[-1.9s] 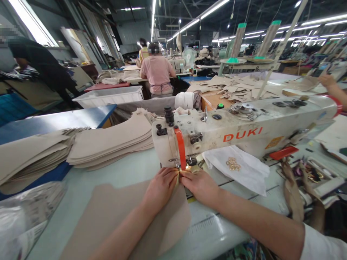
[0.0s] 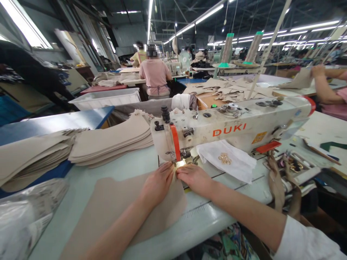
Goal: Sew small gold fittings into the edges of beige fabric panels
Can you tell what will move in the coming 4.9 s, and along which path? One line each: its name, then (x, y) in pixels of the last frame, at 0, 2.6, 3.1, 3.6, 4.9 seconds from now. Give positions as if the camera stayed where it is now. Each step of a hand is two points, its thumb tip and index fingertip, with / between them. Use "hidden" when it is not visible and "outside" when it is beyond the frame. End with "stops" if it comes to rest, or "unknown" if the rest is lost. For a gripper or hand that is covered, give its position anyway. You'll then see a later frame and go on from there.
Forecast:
beige fabric panel: (126, 213) (106, 138) stops
beige fabric panel: (26, 153) hidden (75, 215) (107, 243) (118, 234)

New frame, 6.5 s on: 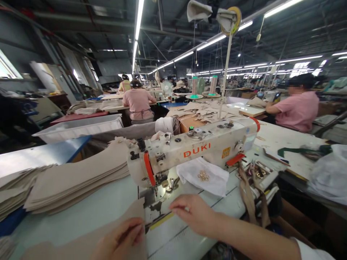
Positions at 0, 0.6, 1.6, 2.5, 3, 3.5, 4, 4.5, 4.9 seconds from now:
small beige fabric strip: (136, 230) (128, 228) (139, 225) (142, 223) (141, 225) (137, 227) (137, 230) (138, 240) (139, 233)
small gold ring fitting: hidden hidden (147, 218) (148, 216) (144, 223) (142, 226) (142, 226) (140, 240) (141, 233)
left hand: (138, 226)/(140, 226) (135, 221)/(138, 218) (138, 229)/(142, 233) (139, 230)/(145, 233) (140, 229)/(145, 231) (137, 227)/(139, 222) (141, 228)/(142, 227) (141, 242)/(140, 243) (139, 236)/(137, 239)
right hand: (175, 208)/(169, 210) (200, 177)/(200, 183) (152, 219)/(149, 220) (152, 218)/(147, 217) (149, 224)/(142, 225) (142, 229)/(145, 225) (140, 228)/(145, 226) (138, 251)/(142, 236) (146, 234)/(144, 238)

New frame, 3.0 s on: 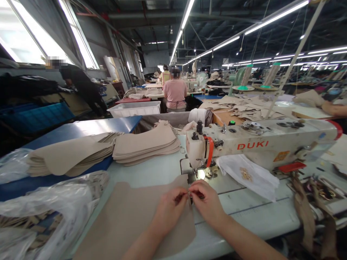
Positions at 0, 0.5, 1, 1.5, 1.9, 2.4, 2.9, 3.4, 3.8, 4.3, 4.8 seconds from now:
beige fabric panel: (136, 220) (136, 220) (136, 220) (136, 220) (136, 220) (136, 220) (136, 220) (136, 220) (136, 220) (142, 221) (145, 226)
small beige fabric strip: (187, 193) (185, 193) (186, 195) (187, 203) (186, 198) (187, 196) (189, 196) (189, 195) (192, 197) (199, 191) (190, 188)
small gold ring fitting: (190, 192) (188, 194) (190, 194) (188, 204) (188, 198) (188, 197) (190, 198) (190, 196) (191, 198) (195, 192) (186, 188)
left hand: (187, 195)/(190, 199) (187, 193)/(187, 190) (192, 195)/(189, 195) (188, 206)/(188, 206) (187, 200)/(185, 202) (185, 199)/(186, 200) (190, 197)/(190, 200) (189, 197)/(188, 201) (190, 198)/(192, 200) (182, 195)/(185, 183) (186, 195)/(188, 186)
right hand: (194, 195)/(189, 193) (189, 196)/(190, 194) (189, 194)/(191, 195) (187, 211)/(190, 201) (191, 201)/(191, 204) (193, 197)/(192, 201) (193, 197)/(191, 200) (192, 196)/(189, 197) (197, 197)/(194, 201) (201, 196)/(200, 198) (194, 191)/(194, 194)

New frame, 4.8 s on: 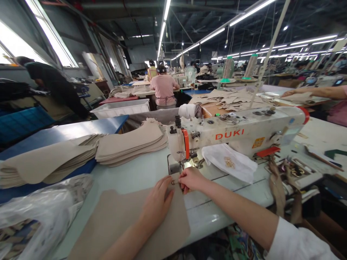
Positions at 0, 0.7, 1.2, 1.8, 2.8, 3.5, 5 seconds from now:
left hand: (172, 189)/(174, 180) (177, 182)/(179, 186) (177, 182)/(179, 186) (178, 182)/(180, 186) stops
right hand: (180, 184)/(180, 186) (182, 180)/(181, 185) (191, 210)/(187, 206) (184, 207)/(179, 202) (182, 206)/(184, 206) (182, 204)/(183, 204) (182, 195)/(180, 193)

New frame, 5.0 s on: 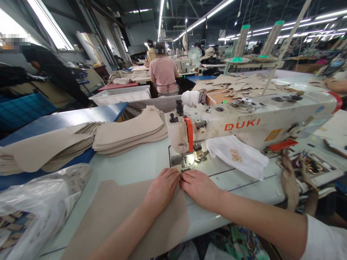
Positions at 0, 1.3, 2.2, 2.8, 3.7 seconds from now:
beige fabric panel: (129, 218) (142, 194) stops
small beige fabric strip: (178, 170) (184, 160) stops
left hand: (179, 177)/(183, 177) (185, 161)/(188, 162) (183, 168)/(186, 162) (182, 169)/(185, 161) (183, 166)/(186, 160)
right hand: (183, 188)/(181, 186) (189, 171)/(186, 170) stops

